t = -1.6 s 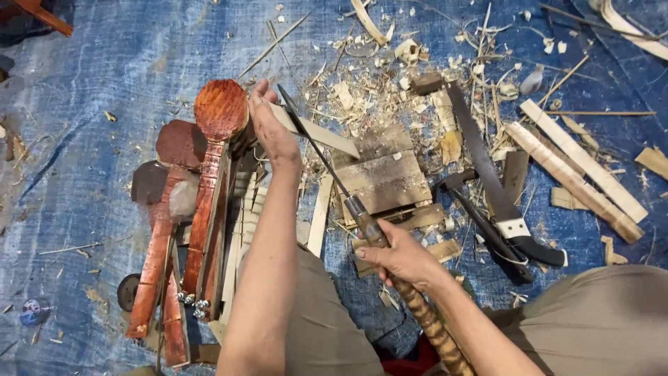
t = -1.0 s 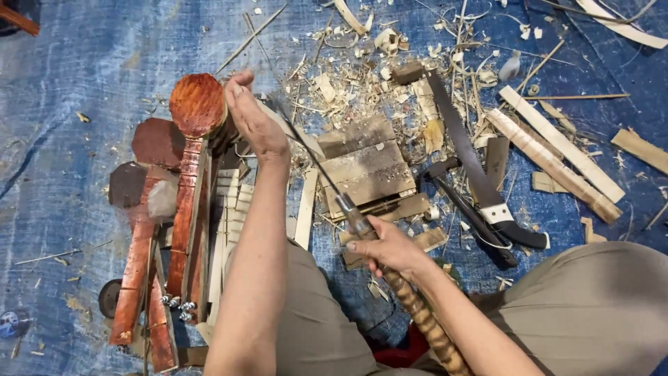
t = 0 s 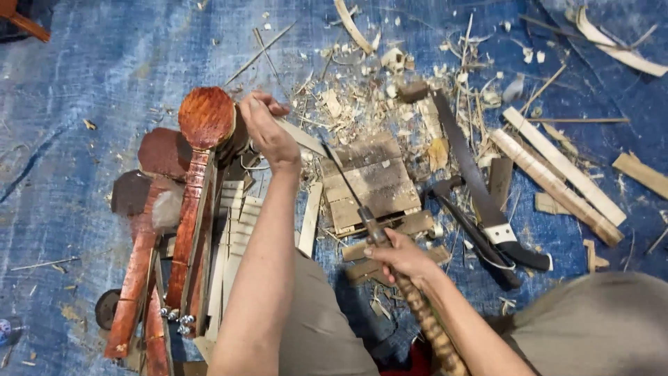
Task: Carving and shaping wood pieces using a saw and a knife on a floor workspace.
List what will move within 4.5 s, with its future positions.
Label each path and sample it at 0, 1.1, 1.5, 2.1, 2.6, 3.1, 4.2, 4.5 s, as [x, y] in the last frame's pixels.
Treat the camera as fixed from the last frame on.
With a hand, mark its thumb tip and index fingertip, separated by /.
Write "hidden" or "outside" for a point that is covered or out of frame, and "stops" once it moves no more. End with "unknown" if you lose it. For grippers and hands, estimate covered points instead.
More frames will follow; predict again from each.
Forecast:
hooked knife with long ridged wooden handle: [381, 240] [365, 237] [383, 234] [383, 237] [391, 236] [392, 235] [380, 229] [397, 229]
left hand: [252, 98]/[268, 94] [249, 99]/[265, 92] [251, 92]/[245, 74] [299, 97]/[291, 91] [301, 92]/[291, 87] [289, 88]/[283, 86] [279, 88]/[275, 86] [265, 90]/[264, 87]
right hand: [368, 254]/[371, 242] [354, 256]/[357, 246] [373, 246]/[376, 240] [371, 255]/[374, 245] [378, 253]/[383, 243] [378, 252]/[383, 245] [366, 246]/[371, 238] [384, 239]/[387, 234]

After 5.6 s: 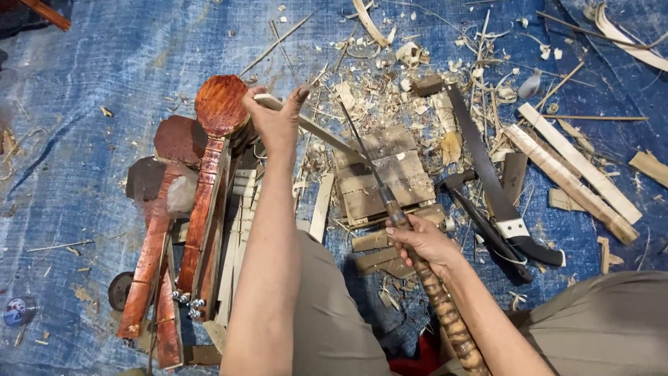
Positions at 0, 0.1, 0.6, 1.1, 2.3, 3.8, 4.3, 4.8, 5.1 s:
hooked knife with long ridged wooden handle: [402, 223] [400, 222] [394, 228] [393, 227] [404, 232] hidden outside [650, 206] outside
pale tapered wood slat: [311, 127] [318, 122] [326, 121] [323, 121] [317, 118] [329, 115] [307, 128] [289, 126] [296, 135]
left hand: [308, 82]/[263, 85] [310, 83]/[270, 80] [305, 91]/[295, 94] [305, 92]/[298, 96] [304, 95]/[292, 97] [293, 80]/[296, 81] [267, 92]/[274, 94] [250, 88]/[250, 94] [259, 93]/[261, 100]
right hand: [387, 231]/[392, 230] [386, 232]/[391, 231] [376, 244]/[383, 235] [380, 248]/[383, 235] [391, 246]/[391, 235] unknown

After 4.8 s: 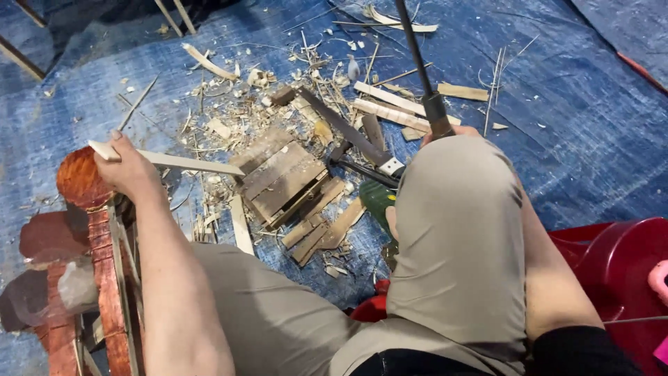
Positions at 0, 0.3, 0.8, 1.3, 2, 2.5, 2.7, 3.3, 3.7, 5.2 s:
hooked knife with long ridged wooden handle: [438, 117] [466, 136] [501, 90] [360, 175] [350, 169] [344, 171] [344, 171] [339, 165] [354, 172] [282, 206]
pale tapered wood slat: [169, 160] [181, 167] [148, 194] [127, 209] [154, 158] [167, 161] [167, 151] [163, 156] [181, 147] [186, 146]
square wooden plank work block: [279, 178] [279, 178] [279, 178] [279, 178] [279, 178] [273, 177] [272, 170] [255, 159] stops
left hand: [112, 134]/[117, 142] [126, 138]/[132, 145] [82, 167]/[87, 178] [63, 185]/[70, 198] [95, 144]/[99, 149] [105, 154]/[110, 157] [108, 143]/[115, 147] [104, 136]/[114, 144] [127, 132]/[122, 135] [148, 134]/[140, 135]
right hand: [468, 160]/[473, 153] [469, 155]/[478, 148] [474, 95]/[490, 86] [351, 181]/[353, 177] [342, 171]/[343, 159] [315, 184]/[331, 177] [318, 178]/[339, 178] [327, 174]/[338, 164] [352, 174]/[356, 163] [275, 228]/[281, 221]

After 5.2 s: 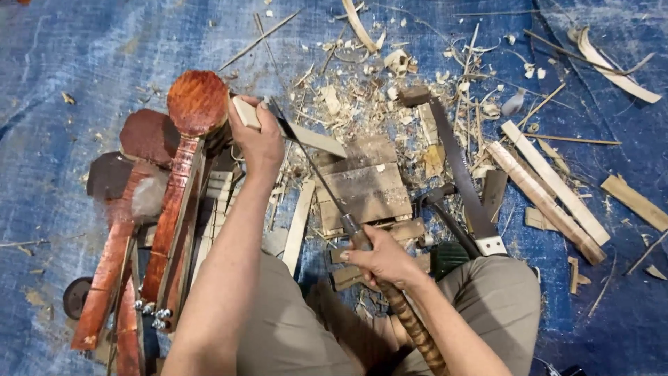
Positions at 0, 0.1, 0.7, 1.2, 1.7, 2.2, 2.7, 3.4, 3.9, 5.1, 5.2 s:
hooked knife with long ridged wooden handle: [363, 245] [376, 235] [375, 234] [369, 237] [370, 236] [372, 239] [373, 239] [377, 235] [378, 234] [370, 244] [382, 237]
right hand: [343, 257]/[352, 249] [358, 243]/[366, 239] [357, 238]/[365, 235] [355, 247]/[361, 240] [353, 246]/[362, 242] [357, 249]/[363, 244] [358, 249]/[364, 243] [363, 243]/[366, 239] [363, 245]/[369, 240] [364, 263]/[366, 260] [374, 253]/[374, 248]

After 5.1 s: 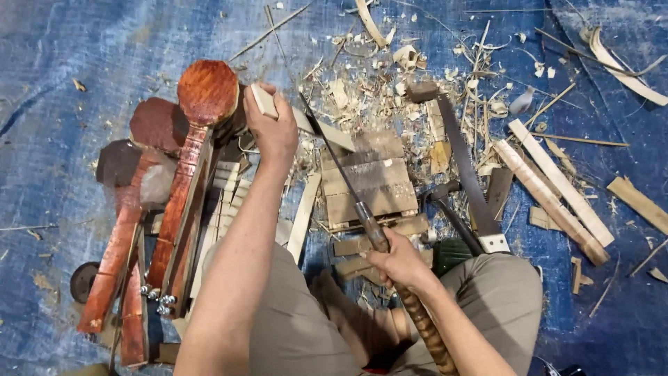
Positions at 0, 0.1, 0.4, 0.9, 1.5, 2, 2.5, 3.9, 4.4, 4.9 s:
hooked knife with long ridged wooden handle: [376, 235] [387, 230] [375, 233] [381, 228] [379, 236] [375, 235] [375, 235] [385, 238] [384, 236] [390, 233]
right hand: [368, 255]/[370, 252] [378, 246]/[378, 241] [368, 254]/[369, 245] [375, 246]/[373, 239] [370, 255]/[371, 248] [366, 254]/[366, 245] [367, 254]/[368, 248] [373, 250]/[377, 246] [376, 252]/[377, 246] [380, 241]/[381, 237]

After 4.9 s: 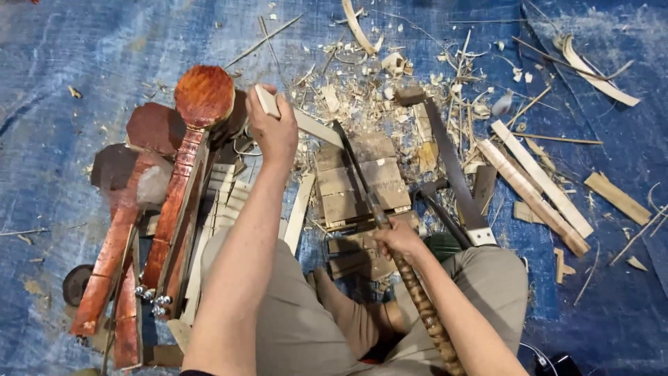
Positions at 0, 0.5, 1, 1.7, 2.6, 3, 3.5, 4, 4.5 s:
hooked knife with long ridged wooden handle: [386, 228] [450, 216] [449, 220] [449, 220] [449, 220] [449, 220] [449, 220] [449, 220] [445, 224]
pale tapered wood slat: [304, 121] [273, 122] [275, 119] [401, 163] [401, 181] [395, 182] [389, 173] [392, 154] [332, 110]
pale flat wood strip: [299, 212] [299, 212] [299, 212] [299, 212] [301, 203] [268, 202] [278, 200] stops
left hand: [282, 95]/[274, 91] [239, 78]/[236, 85] [252, 77]/[245, 68] [251, 213]/[242, 210] [302, 249]/[290, 237] [267, 257]/[250, 234] [253, 182]/[243, 162] [408, 164]/[392, 124] [338, 104]/[312, 64]
right hand: [376, 237]/[377, 233] [437, 228]/[449, 228] [364, 221]/[380, 194] [394, 183]/[402, 174] [395, 193]/[396, 189] [393, 194]/[393, 195] [391, 194]/[389, 192] [383, 187]/[383, 181] [441, 232]/[450, 215]

